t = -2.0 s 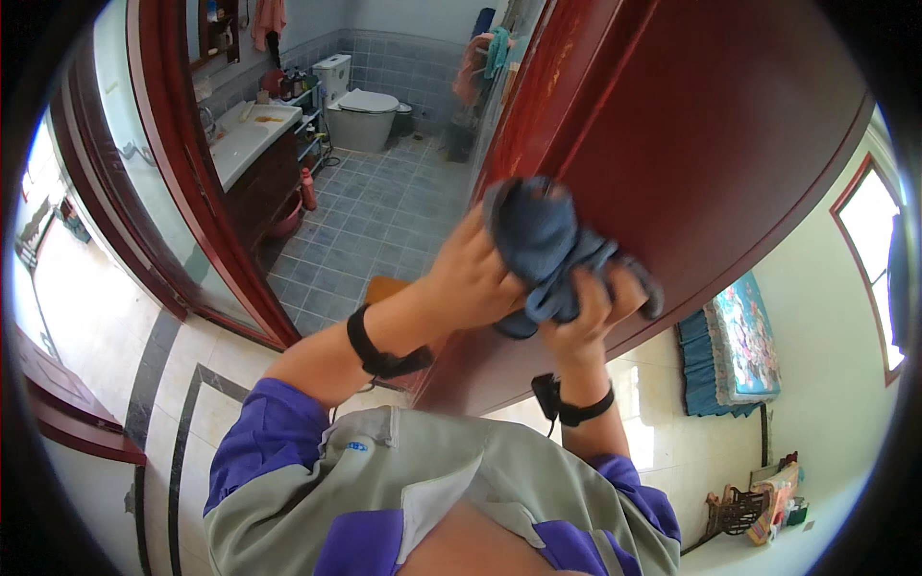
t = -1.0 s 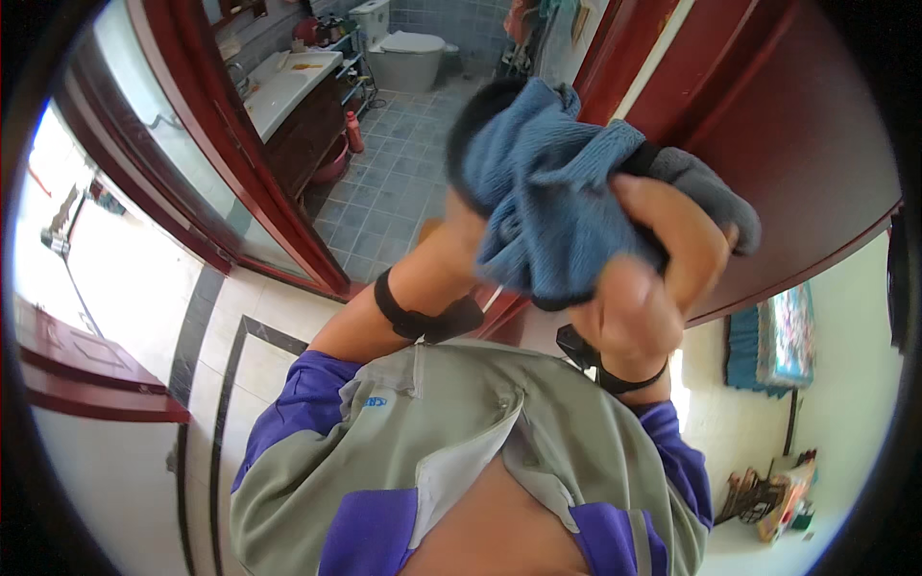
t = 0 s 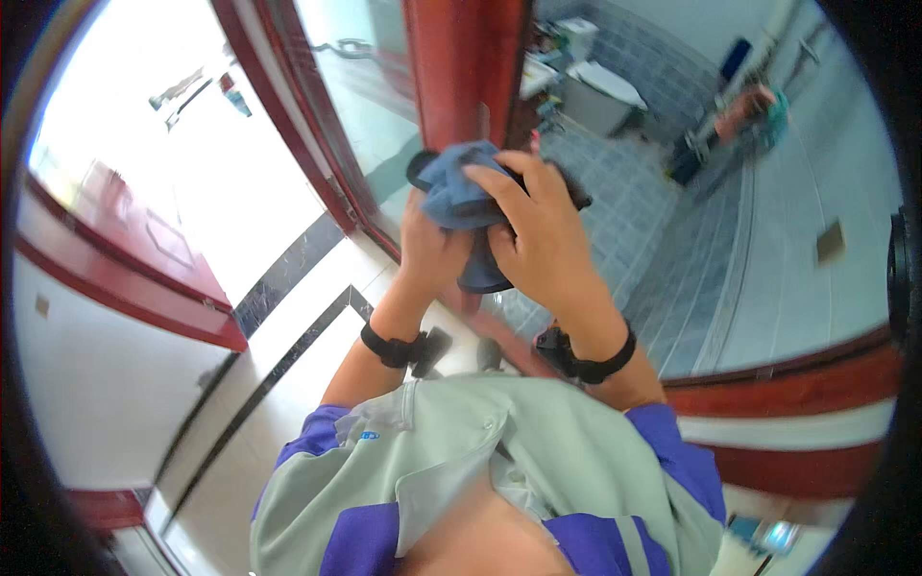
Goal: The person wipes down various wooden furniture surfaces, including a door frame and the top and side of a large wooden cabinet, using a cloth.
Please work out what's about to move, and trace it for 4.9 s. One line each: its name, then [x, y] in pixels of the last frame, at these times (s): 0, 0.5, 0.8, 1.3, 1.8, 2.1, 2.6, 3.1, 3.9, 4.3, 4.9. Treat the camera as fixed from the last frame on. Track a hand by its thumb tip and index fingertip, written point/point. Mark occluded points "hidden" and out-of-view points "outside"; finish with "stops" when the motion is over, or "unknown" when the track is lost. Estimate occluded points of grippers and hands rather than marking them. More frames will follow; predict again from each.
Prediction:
blue and grey cloth: [473, 194] [439, 109] [433, 147] [443, 144] [421, 27] [417, 81] outside outside [338, 68] outside [313, 38]
left hand: [470, 212]/[474, 174] [469, 127]/[457, 101] [465, 165]/[453, 136] [458, 152]/[459, 128] [415, 60]/[405, 24] [415, 120]/[402, 85] outside [415, 34]/[413, 5] [343, 98]/[340, 70] outside [328, 60]/[327, 40]
right hand: [496, 213]/[477, 171] [472, 140]/[442, 122] [460, 175]/[433, 160] [452, 177]/[439, 160] [420, 54]/[406, 17] [420, 104]/[399, 74] outside [421, 6]/outside [338, 88]/[323, 69] [322, 20]/outside [323, 58]/[302, 42]

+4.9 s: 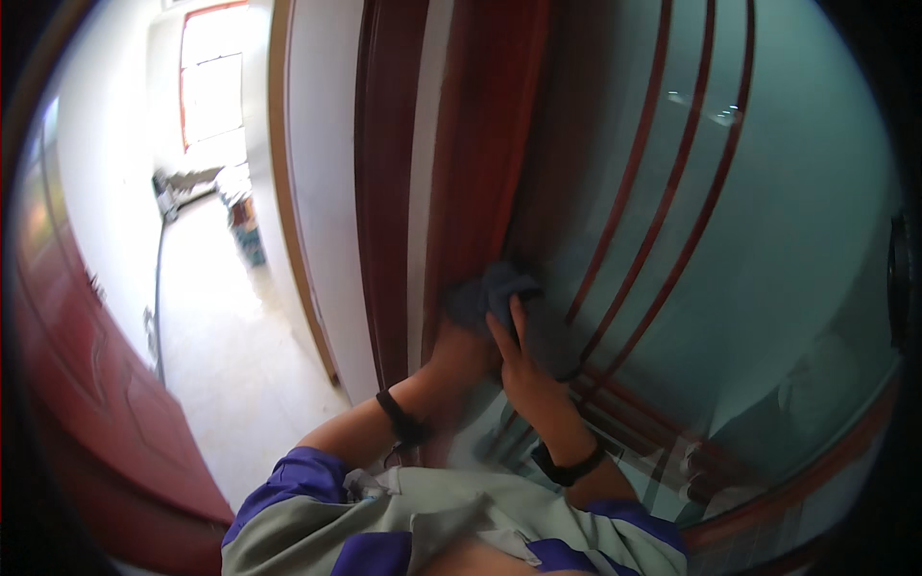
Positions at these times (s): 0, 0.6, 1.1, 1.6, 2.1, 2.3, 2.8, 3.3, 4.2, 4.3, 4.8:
blue and grey cloth: [493, 294] [651, 28] [616, 112] outside [679, 73] [736, 243] [828, 304] [664, 448] [665, 446] [676, 434] [673, 351]
left hand: [506, 338]/[506, 300] [636, 63]/[610, 37] [599, 170]/[572, 127] [609, 29]/outside [670, 152]/[637, 100] [708, 322]/[702, 268] [798, 340]/[809, 304] [659, 464]/[676, 448] [660, 461]/[671, 450] [675, 447]/[686, 433] [656, 369]/[665, 341]
right hand: [515, 346]/[498, 313] [660, 61]/outside [630, 152]/[618, 93] [643, 18]/outside [692, 105]/[668, 35] [743, 294]/[745, 233] [833, 330]/[848, 303] [662, 460]/[663, 457] [660, 458]/[663, 456] [672, 448]/[675, 442] [686, 378]/[696, 357]

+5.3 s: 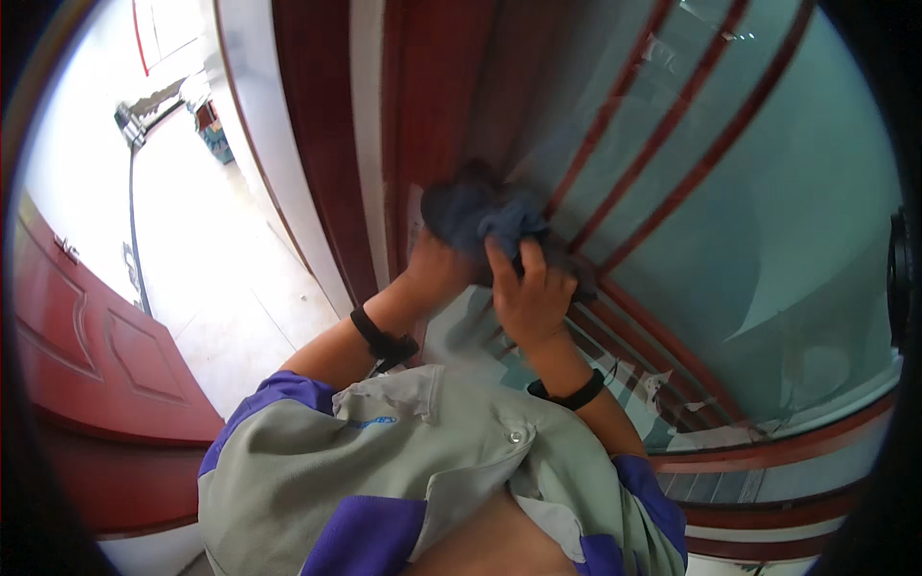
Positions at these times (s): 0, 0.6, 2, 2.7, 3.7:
blue and grey cloth: [493, 223] [384, 224] [329, 231] [259, 265] [320, 73]
left hand: [492, 245]/[505, 215] [367, 261]/[364, 245] [339, 241]/[333, 226] [289, 215]/[279, 184] [317, 88]/[292, 48]
right hand: [505, 266]/[486, 242] [406, 250]/[412, 220] [348, 261]/[337, 229] [272, 419]/[242, 402] [325, 99]/[339, 51]

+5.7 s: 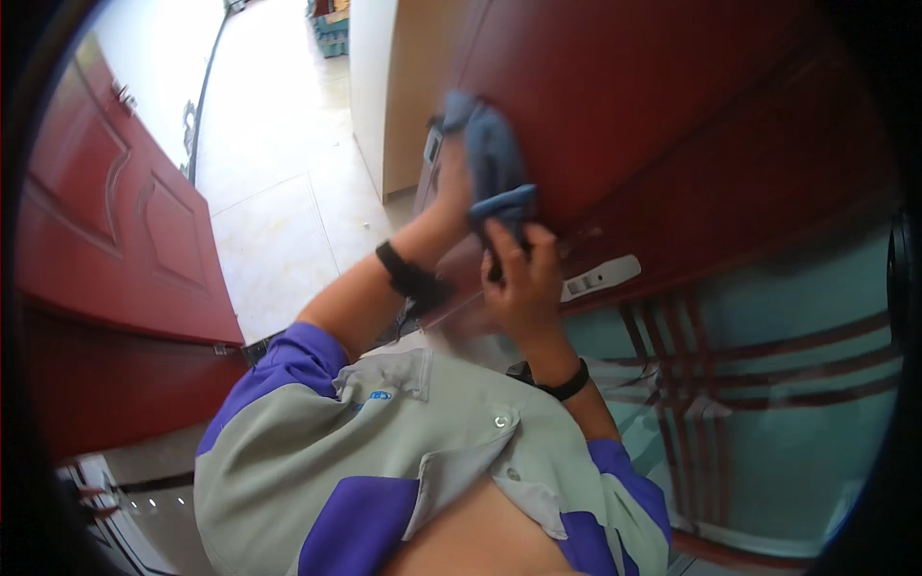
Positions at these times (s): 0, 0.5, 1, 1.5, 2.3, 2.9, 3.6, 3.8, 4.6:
blue and grey cloth: [493, 170] [462, 180] [548, 68] [530, 87] [553, 30] [502, 121] [521, 89] [557, 29] outside
left hand: [508, 174]/[494, 135] [490, 185]/[482, 162] [539, 112]/[525, 49] [510, 115]/[520, 72] [526, 66]/[556, 23] [475, 140]/[500, 117] [507, 127]/[531, 109] [545, 69]/[571, 46] outside
right hand: [492, 258]/[490, 222] [460, 231]/[452, 194] [520, 124]/[539, 91] [522, 127]/[525, 97] [541, 63]/[550, 32] [494, 140]/[504, 121] [494, 98]/[504, 69] [527, 45]/[537, 8] outside

